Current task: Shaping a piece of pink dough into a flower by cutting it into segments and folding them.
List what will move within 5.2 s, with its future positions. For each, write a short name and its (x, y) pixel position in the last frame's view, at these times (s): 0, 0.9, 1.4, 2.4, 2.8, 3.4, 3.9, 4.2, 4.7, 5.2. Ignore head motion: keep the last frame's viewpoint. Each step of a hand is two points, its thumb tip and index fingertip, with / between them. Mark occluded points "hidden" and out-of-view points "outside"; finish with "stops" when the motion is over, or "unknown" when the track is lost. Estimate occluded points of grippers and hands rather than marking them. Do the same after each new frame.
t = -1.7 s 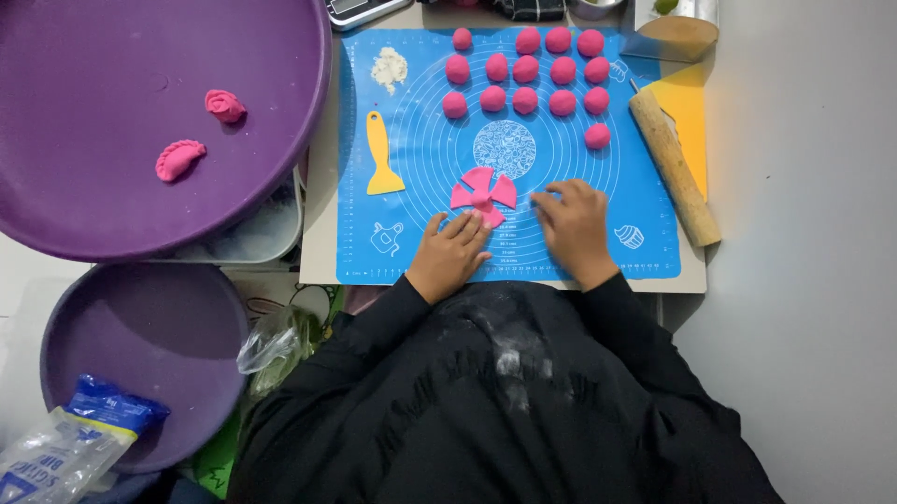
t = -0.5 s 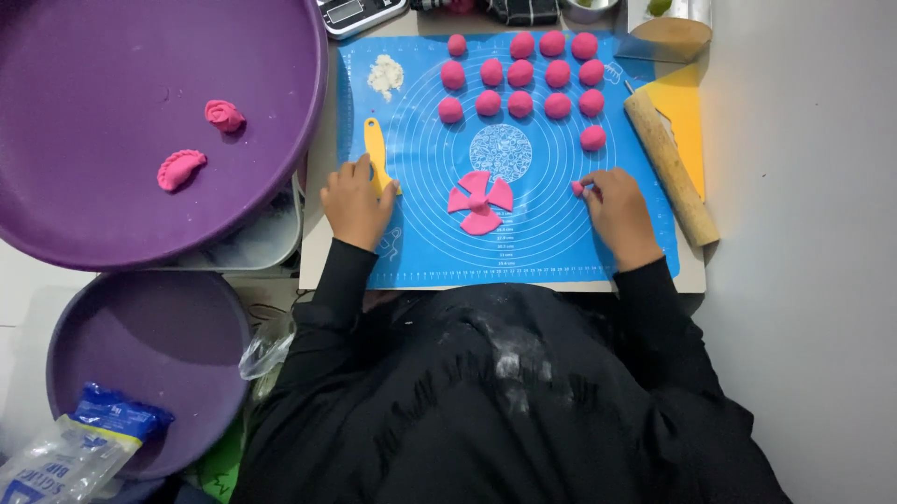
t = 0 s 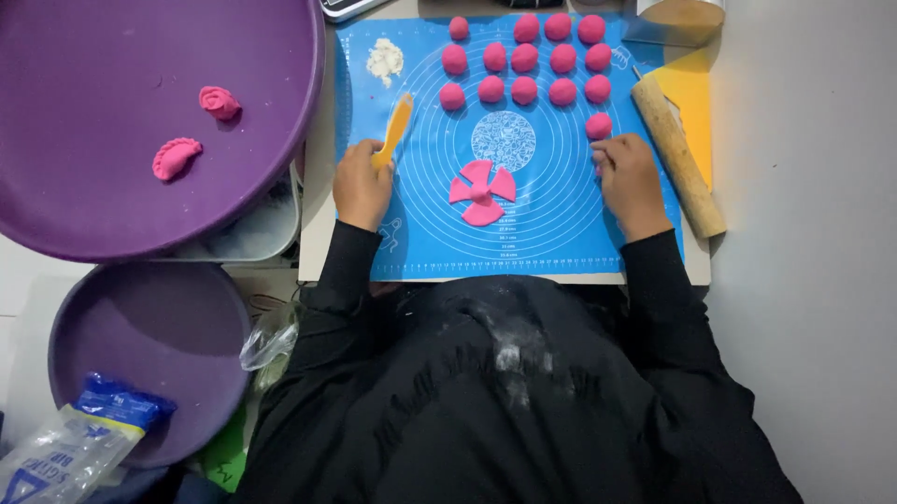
thin metal stick: (636, 73) (649, 96) (680, 71) (507, 208) (503, 210) (519, 214) (518, 222) (518, 225) (517, 232) (502, 240)
left hand: (390, 166)/(379, 147) (393, 163)/(379, 149) (385, 157)/(371, 140) (492, 243)/(474, 199) (484, 240)/(470, 201) (481, 239)/(471, 208) (479, 240)/(469, 219) (477, 234)/(469, 220) (475, 244)/(466, 231) (457, 227)/(454, 224)
right hand: (594, 150)/(592, 148) (667, 120)/(668, 114) (683, 94)/(690, 96) (522, 214)/(515, 210) (515, 227)/(514, 211) (491, 250)/(495, 205) (495, 258)/(494, 220) (496, 256)/(492, 222) (499, 247)/(494, 237) (501, 235)/(509, 241)

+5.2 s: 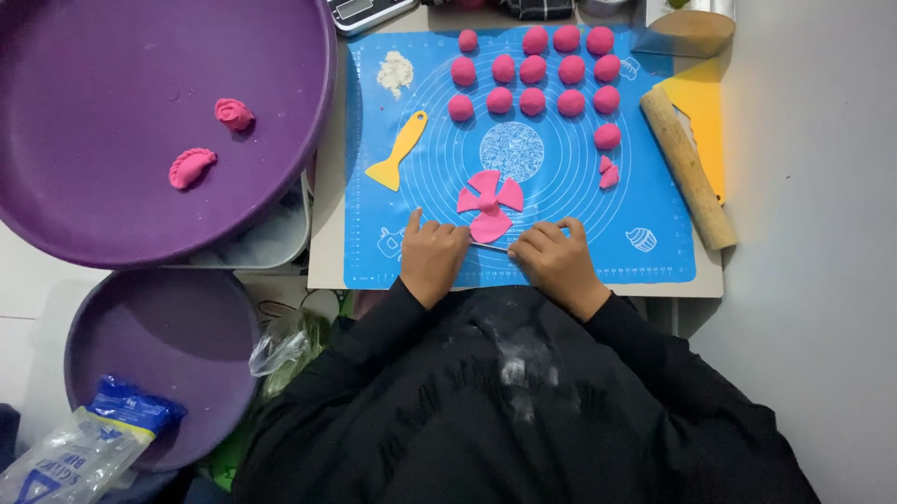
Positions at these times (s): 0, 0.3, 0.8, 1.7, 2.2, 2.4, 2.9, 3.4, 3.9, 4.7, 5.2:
thin metal stick: (510, 251) (508, 233) (504, 227) (508, 244) (449, 208) (463, 200) (486, 188) (487, 225) (503, 206) (522, 222) (537, 204)
left hand: (466, 236)/(462, 234) (474, 238)/(471, 217) (474, 238)/(476, 210) (466, 248)/(469, 239) (415, 222)/(416, 197) (427, 210)/(430, 194) (450, 231)/(468, 200) (483, 267)/(459, 219) (490, 266)/(469, 212) (472, 249)/(477, 238) (456, 227)/(460, 215)
right hand: (510, 245)/(517, 251) (507, 227)/(515, 230) (495, 225)/(498, 214) (503, 244)/(506, 240) (448, 205)/(449, 202) (468, 203)/(463, 200) (485, 186)/(485, 186) (477, 225)/(476, 220) (501, 244)/(501, 201) (527, 213)/(536, 215) (580, 193)/(587, 197)

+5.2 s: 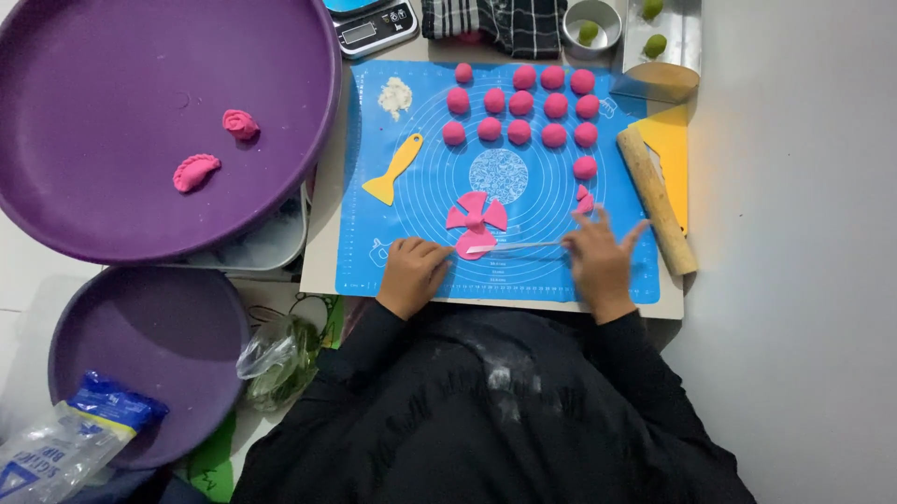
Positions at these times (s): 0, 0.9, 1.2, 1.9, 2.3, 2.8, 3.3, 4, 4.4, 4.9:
thin metal stick: (521, 245) (560, 208) stops
left hand: (448, 262)/(453, 251) (467, 255)/(462, 254) (468, 250)/(460, 252) (468, 246)/(467, 237) (466, 238)/(464, 237) (457, 244)/(458, 241) (453, 225)/(457, 219) (459, 215)/(462, 207) (462, 216)/(467, 212) (462, 219)/(476, 212)
right hand: (559, 238)/(565, 242) (495, 257)/(502, 245) (472, 260)/(480, 252) (470, 241)/(475, 241) (481, 245)/(482, 232) (487, 235)/(484, 234) stops

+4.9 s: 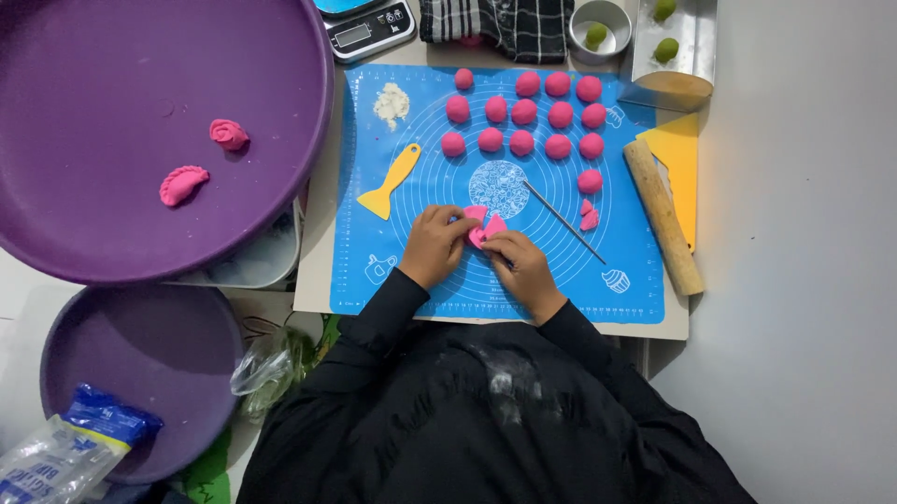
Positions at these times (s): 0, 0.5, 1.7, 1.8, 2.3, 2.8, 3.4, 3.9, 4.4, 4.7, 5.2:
left hand: (463, 232)/(477, 225) (468, 227)/(466, 225) (479, 247)/(481, 236) (481, 244)/(480, 238) (482, 239)/(479, 238) (478, 244)/(485, 238) (478, 240)/(478, 222) (479, 241)/(479, 217) (482, 251)/(484, 216) (485, 253)/(485, 214) (476, 247)/(485, 238)

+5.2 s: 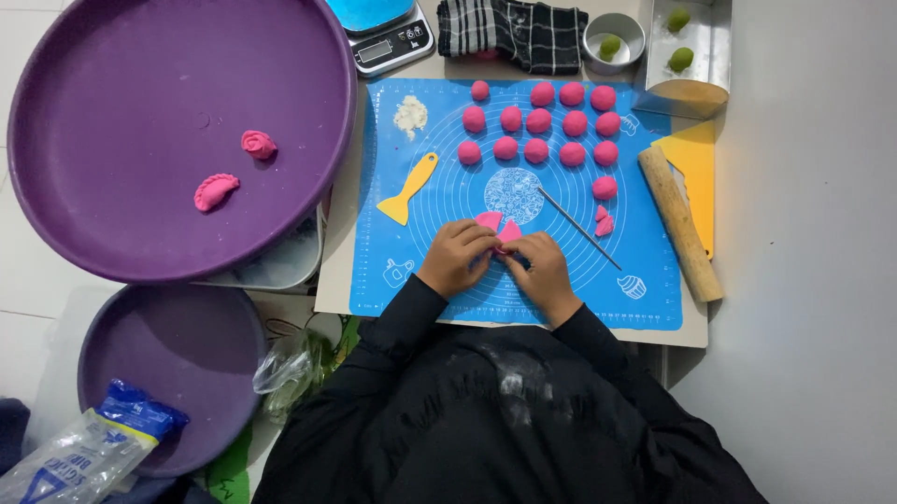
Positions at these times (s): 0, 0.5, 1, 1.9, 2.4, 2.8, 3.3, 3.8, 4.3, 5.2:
left hand: (490, 252)/(499, 243) (492, 253)/(495, 244) (495, 254)/(496, 242) (496, 256)/(498, 229) (494, 255)/(500, 223) (486, 250)/(499, 230) (487, 247)/(492, 225) (482, 247)/(493, 226) (483, 249)/(493, 228) (478, 238)/(483, 221)
right hand: (501, 256)/(500, 249) (504, 259)/(501, 250) (508, 253)/(505, 245) (511, 249)/(508, 246) (514, 248)/(507, 246) (511, 248)/(502, 238) (503, 254)/(498, 248) (503, 251)/(497, 244) (503, 250)/(499, 244) (516, 233)/(518, 224)

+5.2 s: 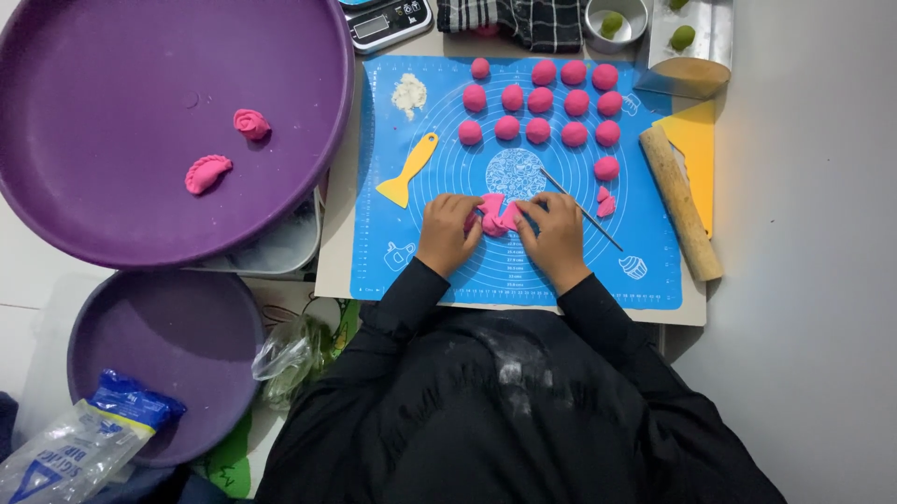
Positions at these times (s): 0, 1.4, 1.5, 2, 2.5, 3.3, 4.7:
left hand: (479, 220)/(484, 203) (493, 200)/(499, 183) (482, 190)/(484, 172) (495, 198)/(493, 197) (495, 207)/(489, 198) (490, 205)/(489, 203) (476, 206)/(469, 183)
right hand: (517, 214)/(519, 205) (506, 212)/(511, 192) (510, 210)/(517, 188) (511, 202)/(511, 186) (496, 201)/(502, 203) (492, 203)/(495, 190) (500, 190)/(495, 181)

